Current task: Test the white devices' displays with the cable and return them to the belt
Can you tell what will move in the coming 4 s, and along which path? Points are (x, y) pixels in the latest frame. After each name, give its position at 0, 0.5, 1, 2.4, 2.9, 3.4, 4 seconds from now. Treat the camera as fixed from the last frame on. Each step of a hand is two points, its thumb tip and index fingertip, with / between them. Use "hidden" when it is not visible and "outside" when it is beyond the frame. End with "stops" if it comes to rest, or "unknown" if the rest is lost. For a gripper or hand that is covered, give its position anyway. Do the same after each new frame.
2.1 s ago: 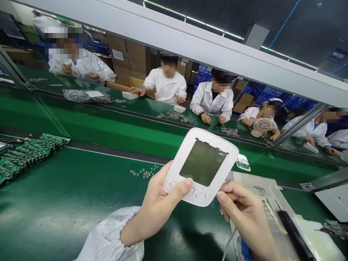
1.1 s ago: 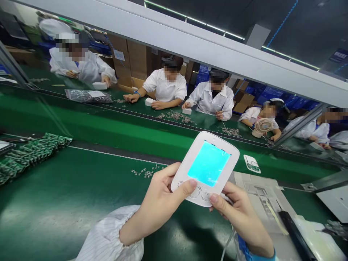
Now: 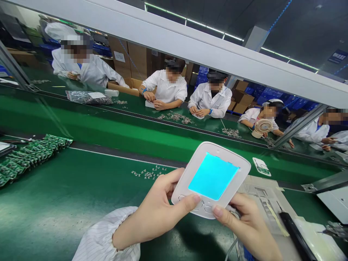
white device with display: (211, 180) (205, 173) (183, 153) (170, 142) (177, 151) (183, 153) (188, 155)
white test cable: (232, 246) (228, 234) (220, 221) (207, 204) (208, 225) outside outside
left hand: (202, 195)/(205, 180) (197, 188)/(199, 183) (180, 163)/(179, 151) (172, 149)/(169, 147) (185, 159)/(179, 159) (185, 162)/(181, 163) (188, 164)/(189, 160)
right hand: (213, 208)/(203, 194) (236, 197)/(259, 184) (219, 195)/(216, 193) (197, 175)/(194, 176) (202, 174)/(197, 176) outside outside

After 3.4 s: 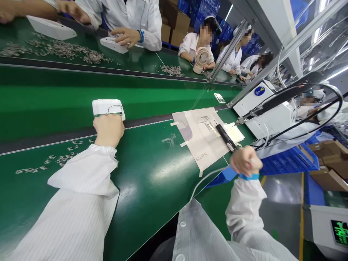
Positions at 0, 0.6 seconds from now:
white device with display: (108, 110) (119, 110)
white test cable: (209, 175) (208, 192)
left hand: (119, 120)/(115, 124) (126, 121)/(126, 117)
right hand: (246, 163)/(243, 169) (213, 197)/(210, 197)

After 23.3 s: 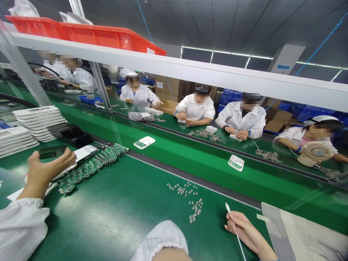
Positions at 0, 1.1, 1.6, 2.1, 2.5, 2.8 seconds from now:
white device with exposed circuit board: (144, 143) (144, 143) (144, 143) (144, 143) (169, 149) (172, 151)

